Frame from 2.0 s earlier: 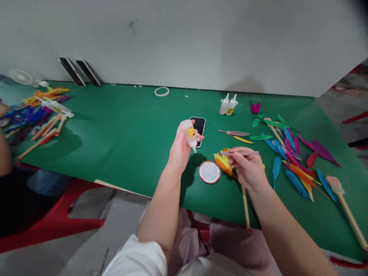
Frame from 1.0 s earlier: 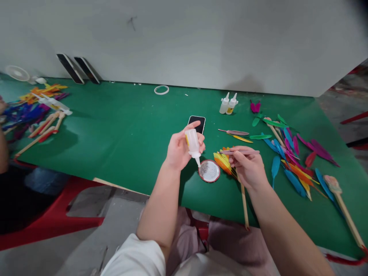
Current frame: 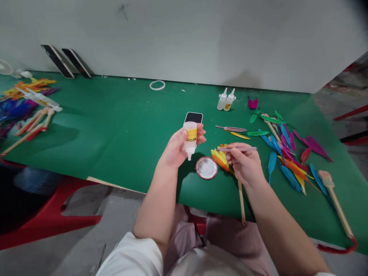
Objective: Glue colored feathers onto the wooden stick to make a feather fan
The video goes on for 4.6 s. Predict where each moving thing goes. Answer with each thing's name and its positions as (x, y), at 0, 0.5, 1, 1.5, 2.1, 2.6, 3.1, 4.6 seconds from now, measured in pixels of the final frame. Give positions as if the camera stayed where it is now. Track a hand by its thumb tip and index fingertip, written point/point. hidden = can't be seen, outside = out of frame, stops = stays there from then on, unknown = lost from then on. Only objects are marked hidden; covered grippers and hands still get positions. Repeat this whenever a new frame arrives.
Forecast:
clear glue bottle with yellow label: (190, 138) (192, 141) (186, 135) (184, 134) (187, 134) (189, 134) stops
left hand: (188, 130)/(200, 127) (183, 130)/(198, 132) (179, 121)/(191, 129) (176, 119)/(190, 130) (174, 120)/(191, 129) (176, 120)/(194, 132) (177, 119)/(195, 132) (175, 121)/(195, 132)

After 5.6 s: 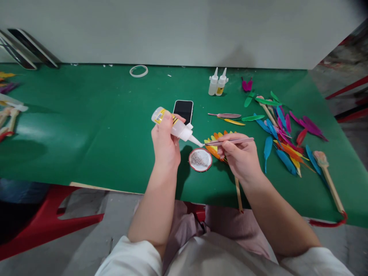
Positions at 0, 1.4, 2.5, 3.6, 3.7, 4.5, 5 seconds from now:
metal tweezers: (229, 142) (229, 142) (229, 141) (267, 135) (261, 135) (244, 138) (243, 138)
left hand: (155, 110)/(181, 122) (158, 110)/(181, 123) (159, 108)/(183, 123) (162, 109)/(177, 118) (168, 110)/(181, 120) (175, 114)/(184, 120) (178, 114)/(185, 120)
right hand: (222, 142)/(220, 141) (222, 143)/(219, 141) (222, 141)/(220, 140) (255, 134)/(253, 135) (251, 136)/(248, 137) (236, 138)/(232, 140) (236, 138)/(231, 140)

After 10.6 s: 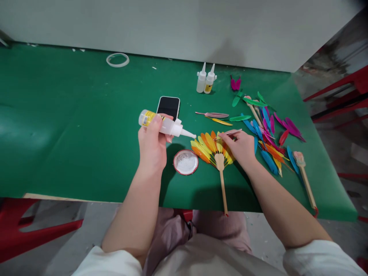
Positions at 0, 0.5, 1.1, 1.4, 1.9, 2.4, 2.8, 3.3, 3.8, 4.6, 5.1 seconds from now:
clear glue bottle with yellow label: (164, 125) (164, 125) (164, 125) (165, 123) (179, 121) (185, 128) (209, 125) (208, 127) stops
metal tweezers: (231, 133) (230, 135) (228, 137) (228, 138) (228, 142) stops
left hand: (157, 112)/(170, 121) (158, 113)/(171, 122) (158, 113)/(170, 122) (159, 113)/(171, 119) (190, 130)/(185, 116) (198, 134)/(193, 133) (216, 132)/(213, 129) (215, 133)/(210, 132) stops
right hand: (219, 132)/(221, 138) (218, 133)/(220, 139) (217, 136)/(218, 139) (218, 138)/(218, 139) (220, 143)/(217, 141) stops

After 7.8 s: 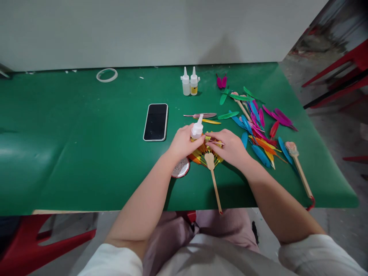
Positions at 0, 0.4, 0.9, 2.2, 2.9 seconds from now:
clear glue bottle with yellow label: (197, 131) (197, 131) (197, 131) (192, 128) (181, 135)
metal tweezers: (214, 142) (215, 142) (215, 142) (225, 138) (229, 133)
left hand: (204, 136)/(197, 137) (204, 137)/(198, 137) (204, 137)/(198, 137) (203, 134)/(198, 134) (194, 139)/(185, 141)
right hand: (208, 143)/(204, 136) (208, 143)/(204, 135) (208, 144)/(204, 138) (215, 139)/(212, 136) (222, 131)/(218, 130)

